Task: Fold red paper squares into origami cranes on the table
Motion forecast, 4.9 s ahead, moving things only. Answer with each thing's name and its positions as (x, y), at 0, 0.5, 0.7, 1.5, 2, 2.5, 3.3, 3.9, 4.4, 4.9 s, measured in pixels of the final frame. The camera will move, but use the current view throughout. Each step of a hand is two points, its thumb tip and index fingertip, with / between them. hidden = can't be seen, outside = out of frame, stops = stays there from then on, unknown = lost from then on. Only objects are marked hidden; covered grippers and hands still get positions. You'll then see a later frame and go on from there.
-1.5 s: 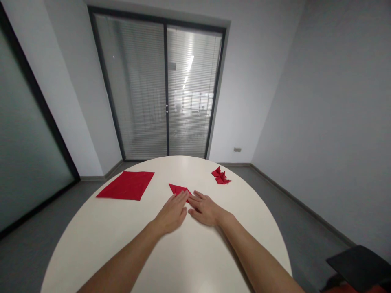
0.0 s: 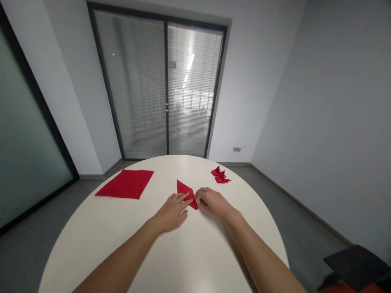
partly folded red origami paper: (188, 195) (190, 196) (190, 199) (190, 200) (190, 201) (191, 201) (192, 203) (192, 202) (192, 202) (190, 199)
left hand: (186, 211)/(194, 201) (188, 208)/(191, 198) (188, 208)/(191, 202) (190, 208)/(190, 193) (185, 206)/(190, 193) (184, 200)/(185, 193) (184, 199)/(183, 201) (184, 196)/(185, 197) (186, 196)/(187, 197) (183, 195)/(183, 196)
right hand: (202, 201)/(194, 200) (198, 208)/(196, 206) (196, 206)/(194, 207) (195, 205)/(192, 197) (200, 205)/(195, 203) (199, 195)/(198, 196) (196, 194)/(196, 193) (196, 192)/(196, 192) (195, 192)/(195, 192) (185, 208)/(191, 185)

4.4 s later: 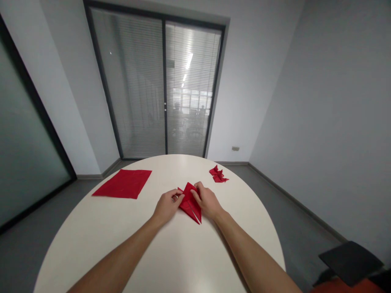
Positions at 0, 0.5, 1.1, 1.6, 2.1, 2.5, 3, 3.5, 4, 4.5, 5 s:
left hand: (183, 195)/(185, 196) (180, 194)/(181, 195) (180, 197)/(179, 189) (180, 197)/(181, 194) (182, 197)/(181, 200) (179, 196)/(179, 195) (175, 197)/(178, 186) (181, 202)/(184, 195) (183, 206)/(185, 194) (177, 202)/(178, 192) (183, 205)/(187, 195)
right hand: (193, 190)/(193, 191) (182, 206)/(189, 184) (186, 206)/(190, 183) (193, 197)/(193, 195) (193, 195)/(193, 195) (186, 198)/(186, 193) (185, 207)/(185, 199) (188, 204)/(181, 200) (192, 202)/(182, 196) (184, 205)/(189, 193) (195, 202)/(190, 191)

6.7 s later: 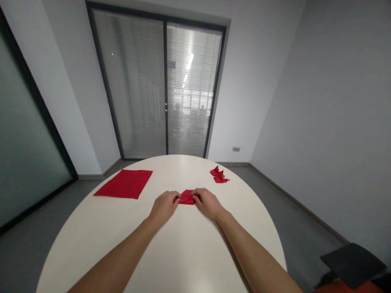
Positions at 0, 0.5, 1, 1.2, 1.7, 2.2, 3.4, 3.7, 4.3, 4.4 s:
left hand: (178, 199)/(181, 199) (176, 200)/(182, 201) (182, 204)/(187, 202) (182, 204)/(188, 203) (181, 201)/(186, 197) (181, 198)/(179, 202) (179, 200)/(181, 199) (179, 201)/(180, 204) stops
right hand: (195, 196)/(192, 196) (198, 197)/(192, 198) (189, 205)/(183, 194) (186, 207)/(186, 193) (187, 206)/(188, 192) (191, 200)/(186, 199) (195, 201)/(189, 199) stops

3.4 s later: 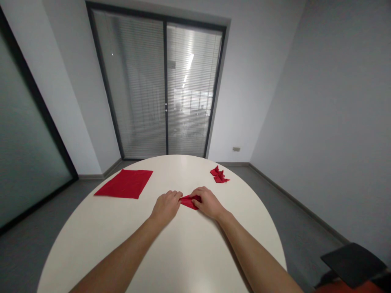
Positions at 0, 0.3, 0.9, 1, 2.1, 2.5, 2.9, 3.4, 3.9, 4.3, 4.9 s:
left hand: (179, 200)/(181, 199) (179, 201)/(180, 204) (180, 201)/(181, 205) (181, 201)/(182, 204) (178, 199)/(180, 200) (179, 202)/(182, 200) (177, 198)/(179, 199) (175, 195)/(177, 196) (176, 192)/(179, 193) (179, 196)/(181, 198) (178, 198)/(179, 198)
right hand: (195, 201)/(189, 198) (195, 201)/(189, 201) (194, 203)/(190, 200) (194, 203)/(189, 200) (193, 205)/(187, 198) (194, 199)/(188, 197) (193, 199)/(187, 196) (194, 202)/(189, 193) (196, 194)/(195, 197) (196, 191)/(203, 203) (195, 192)/(194, 192)

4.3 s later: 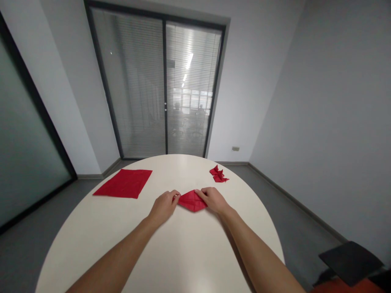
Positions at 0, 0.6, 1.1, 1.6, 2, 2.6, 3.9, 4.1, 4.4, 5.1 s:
partly folded red origami paper: (192, 201) (190, 200) (188, 199) (189, 197) (189, 194) (189, 194) (190, 191) (189, 191) (189, 191) (188, 194)
left hand: (178, 196)/(180, 197) (177, 197)/(178, 198) (184, 202)/(188, 201) (182, 201)/(184, 203) (179, 200)/(181, 205) (179, 199)/(183, 197) (184, 208)/(189, 200) (184, 208)/(189, 199) (184, 208)/(189, 199) (183, 206)/(192, 203)
right hand: (195, 190)/(203, 202) (194, 191)/(193, 192) (190, 198)/(185, 196) (189, 204)/(187, 191) (192, 199)/(187, 199) (195, 194)/(190, 195) (190, 204)/(189, 203) (191, 202)/(190, 199) (190, 202)/(190, 198) (190, 203)/(185, 195)

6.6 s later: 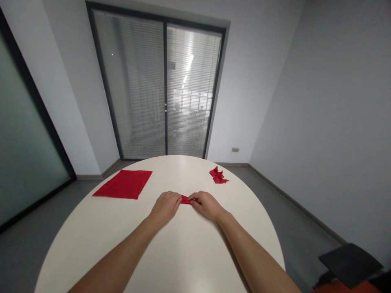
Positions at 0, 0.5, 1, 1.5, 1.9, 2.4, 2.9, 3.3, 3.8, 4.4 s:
left hand: (181, 199)/(183, 201) (178, 202)/(185, 202) (179, 207)/(184, 195) (182, 204)/(186, 193) (181, 204)/(187, 196) (182, 205)/(188, 199) (181, 201)/(186, 200) stops
right hand: (194, 201)/(187, 201) (193, 203)/(184, 202) (183, 210)/(186, 193) (186, 209)/(185, 194) (189, 204)/(185, 200) (192, 203)/(187, 200) (191, 202)/(187, 201) (188, 204)/(186, 199) (190, 203)/(186, 200) (190, 201)/(186, 199)

